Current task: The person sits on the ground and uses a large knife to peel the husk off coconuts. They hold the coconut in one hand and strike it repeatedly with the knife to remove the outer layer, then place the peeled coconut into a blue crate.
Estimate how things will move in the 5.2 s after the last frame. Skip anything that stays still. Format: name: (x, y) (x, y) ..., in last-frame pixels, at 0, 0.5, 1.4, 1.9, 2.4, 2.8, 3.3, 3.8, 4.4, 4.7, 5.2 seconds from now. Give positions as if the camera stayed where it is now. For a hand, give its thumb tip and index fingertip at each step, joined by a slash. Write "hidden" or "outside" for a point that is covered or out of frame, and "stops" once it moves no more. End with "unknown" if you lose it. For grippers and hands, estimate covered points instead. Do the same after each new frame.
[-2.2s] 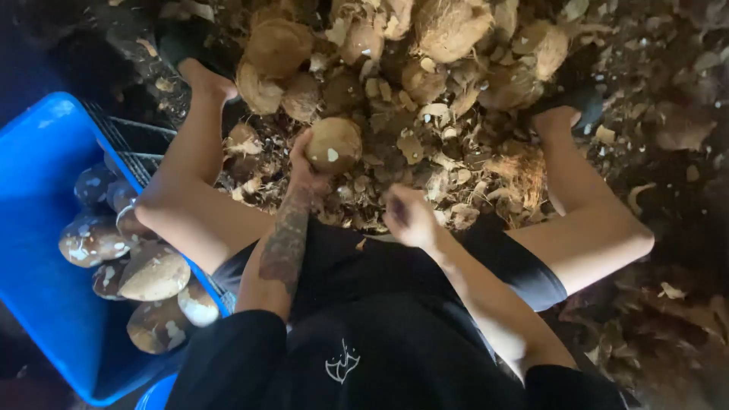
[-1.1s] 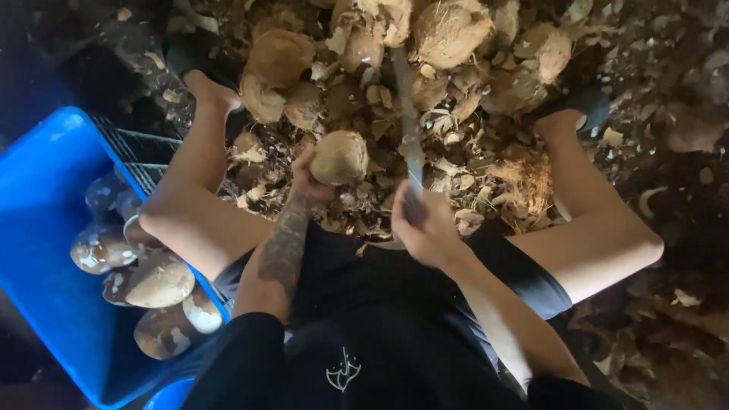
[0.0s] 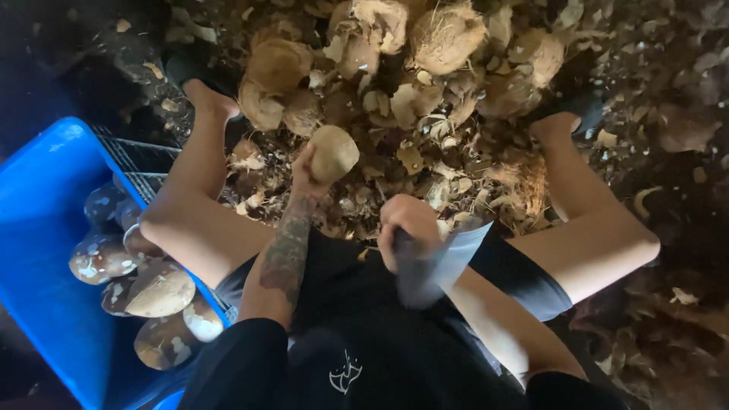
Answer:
peeled coconut with white spots: (333, 154) (336, 149) (336, 159) (331, 165) (348, 180) (343, 173) (335, 174) (342, 170) (337, 171) (354, 182) (344, 178)
large curved knife: (433, 262) (374, 207) (383, 169) (392, 167) (385, 190) (375, 186) (371, 186) (354, 201) (346, 201) (368, 163) (407, 186)
left hand: (309, 141)/(327, 140) (321, 137)/(312, 135) (302, 133)/(331, 136) (292, 137)/(330, 135) (345, 142)/(352, 156) (326, 146)/(348, 156) (309, 140)/(337, 149) (313, 147)/(339, 154) (309, 146)/(329, 153) (327, 158)/(343, 160) (325, 145)/(354, 152)
right hand: (382, 225)/(387, 227) (375, 228)/(380, 215) (388, 216)/(387, 210) (395, 214)/(394, 213) (396, 220)/(395, 218) (389, 220)/(386, 222) (389, 215)/(381, 220) (368, 221)/(373, 213) (358, 222)/(363, 210) (379, 210)/(374, 192) (407, 201)/(417, 197)

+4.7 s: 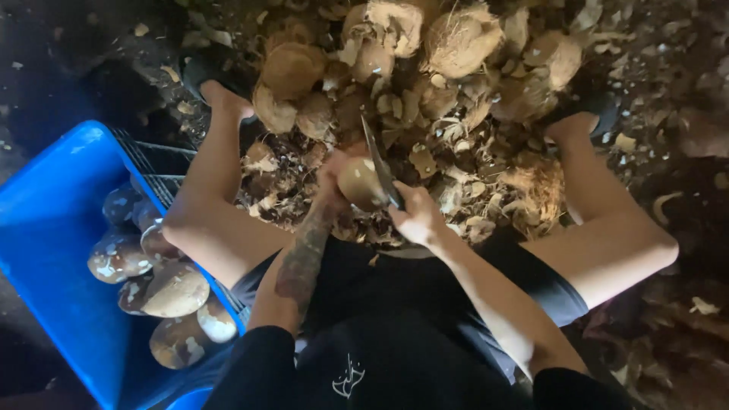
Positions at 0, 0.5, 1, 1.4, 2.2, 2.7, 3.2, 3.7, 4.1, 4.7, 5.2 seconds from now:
large curved knife: (379, 165) (418, 188) (397, 183) (365, 219) (385, 181) (363, 189) (364, 195) (382, 155) (421, 169) (425, 176) (406, 176)
left hand: (337, 160)/(353, 161) (336, 146)/(365, 154) (341, 147)/(361, 155) (334, 157)/(357, 156) (349, 153)/(358, 150) (351, 158)/(370, 171) (335, 158)/(354, 164) (360, 158)/(369, 169) (326, 153)/(365, 140) (342, 145)/(370, 149) (332, 143)/(357, 151)
right hand: (390, 212)/(385, 194) (418, 203)/(427, 199) (402, 207)/(405, 215) (382, 240)/(384, 224) (405, 222)/(397, 217) (387, 222)/(385, 214) (380, 224)/(376, 202) (390, 207)/(389, 194) (412, 205)/(420, 206) (414, 204)/(420, 204) (406, 199)/(409, 203)

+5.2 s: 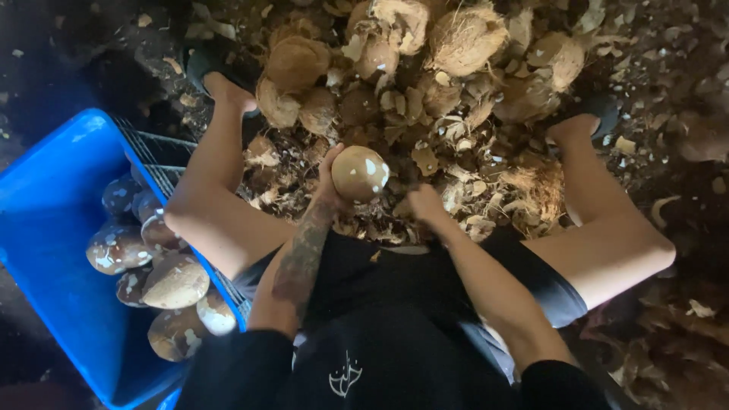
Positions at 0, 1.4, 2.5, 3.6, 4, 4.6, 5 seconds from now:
peeled coconut with white spots: (359, 173) (364, 176) (377, 156) (362, 181) (370, 194) (313, 214) (65, 408)
large curved knife: (408, 177) (379, 185) (392, 172) (417, 173) (437, 189) stops
left hand: (335, 143)/(359, 151) (351, 146)/(361, 157) (355, 144)/(377, 148) (356, 157)/(358, 168) (377, 171)/(375, 170) (342, 150)/(339, 144) (203, 242)/(194, 218)
right hand: (408, 200)/(411, 203) (394, 208)/(391, 204) (406, 206)/(398, 201) (432, 200)/(435, 182) (393, 159)/(398, 157) (343, 150)/(344, 157) (238, 195)/(234, 193)

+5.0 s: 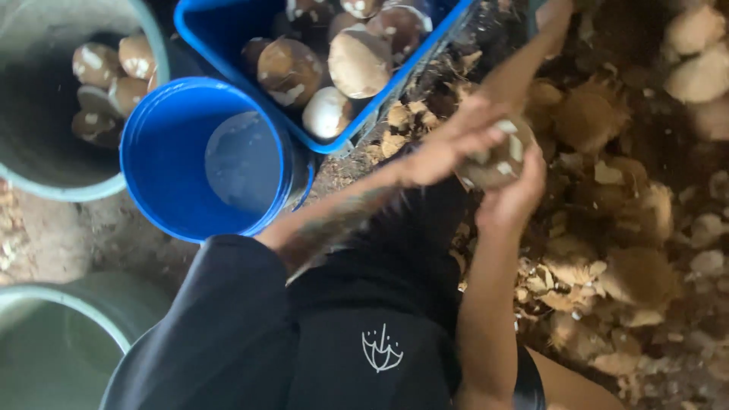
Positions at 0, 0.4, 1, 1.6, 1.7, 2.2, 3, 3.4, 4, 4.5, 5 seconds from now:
peeled coconut with white spots: (497, 151) (341, 106) (318, 115) (341, 69) (343, 38) outside outside stops
large curved knife: (538, 308) (538, 308) (538, 308) (538, 308) (538, 308) (538, 308) (538, 308) (563, 237) (549, 255) (542, 253) (603, 255)
brown fibrous coconut: (506, 129) (506, 129) (506, 129) (506, 129) (506, 129) (506, 129) (506, 129) (506, 129) (466, 85) (468, 121) (530, 146)
left hand: (503, 133)/(495, 96) (312, 79)/(338, 61) (339, 121)/(324, 87) (360, 105)/(354, 49) (342, 83)/(361, 28) (343, 25)/outside (505, 78)/(517, 57) (475, 173)/(475, 177) (551, 105)/(501, 98) (563, 119)/(521, 115) (641, 111)/(644, 141)
right hand: (538, 141)/(524, 127) (352, 100)/(363, 81) (349, 126)/(355, 101) (393, 94)/(398, 57) (395, 91)/(403, 48) (397, 74)/(403, 29) (638, 174)/(627, 174) (549, 278)/(570, 255) (534, 296)/(546, 282) (514, 285)/(515, 282) (533, 269)/(535, 272)

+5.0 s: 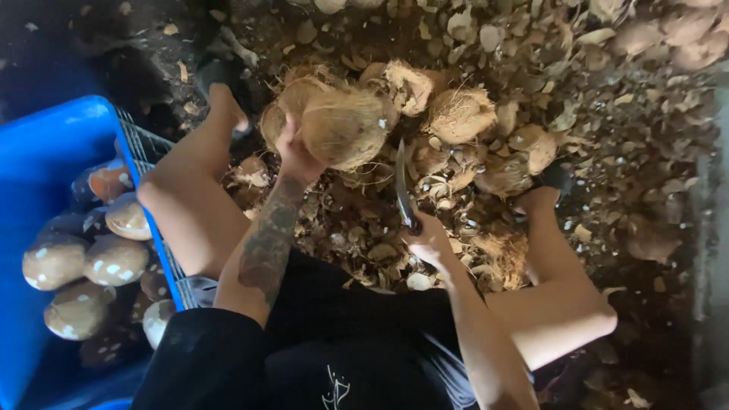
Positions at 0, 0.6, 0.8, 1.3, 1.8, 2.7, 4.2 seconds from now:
large curved knife: (404, 191) (380, 193) (396, 174) (391, 211) (422, 181) (434, 202) (434, 202)
brown fibrous coconut: (344, 129) (345, 149) (346, 158) (345, 147) (346, 167) (365, 195) (371, 184)
left hand: (287, 109)/(332, 103) (322, 115)/(339, 132) (337, 135)/(339, 131) (301, 119)/(331, 120) (338, 141)/(357, 154) (370, 169)/(372, 183) (416, 179)/(419, 185)
right hand: (400, 235)/(406, 233) (379, 240)/(382, 239) (381, 237)/(386, 249) (386, 248)/(385, 233) (422, 222)/(433, 206) (373, 187)/(373, 167) (551, 188)/(546, 193)

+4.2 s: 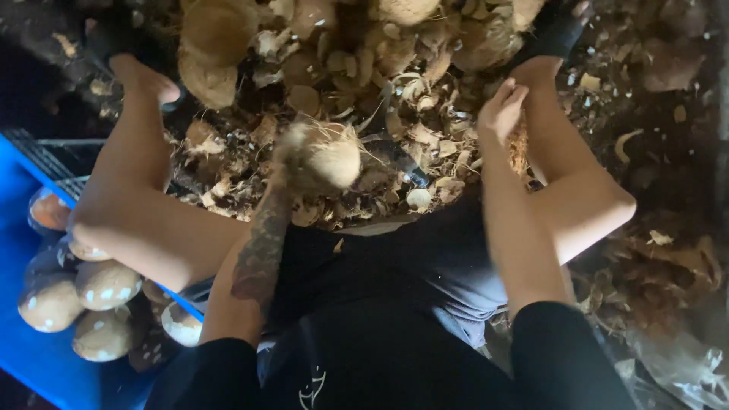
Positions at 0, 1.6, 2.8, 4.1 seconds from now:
large curved knife: (393, 154) (393, 154) (393, 154) (370, 113)
brown fibrous coconut: (322, 157) (352, 148) (331, 152) (301, 141)
left hand: (359, 138)/(368, 139) (330, 120)/(352, 121) (343, 182)/(296, 138) (267, 122)/(300, 124)
right hand: (510, 80)/(507, 87) (368, 109)/(367, 152) (615, 59)/(609, 62) (367, 163)/(377, 150)

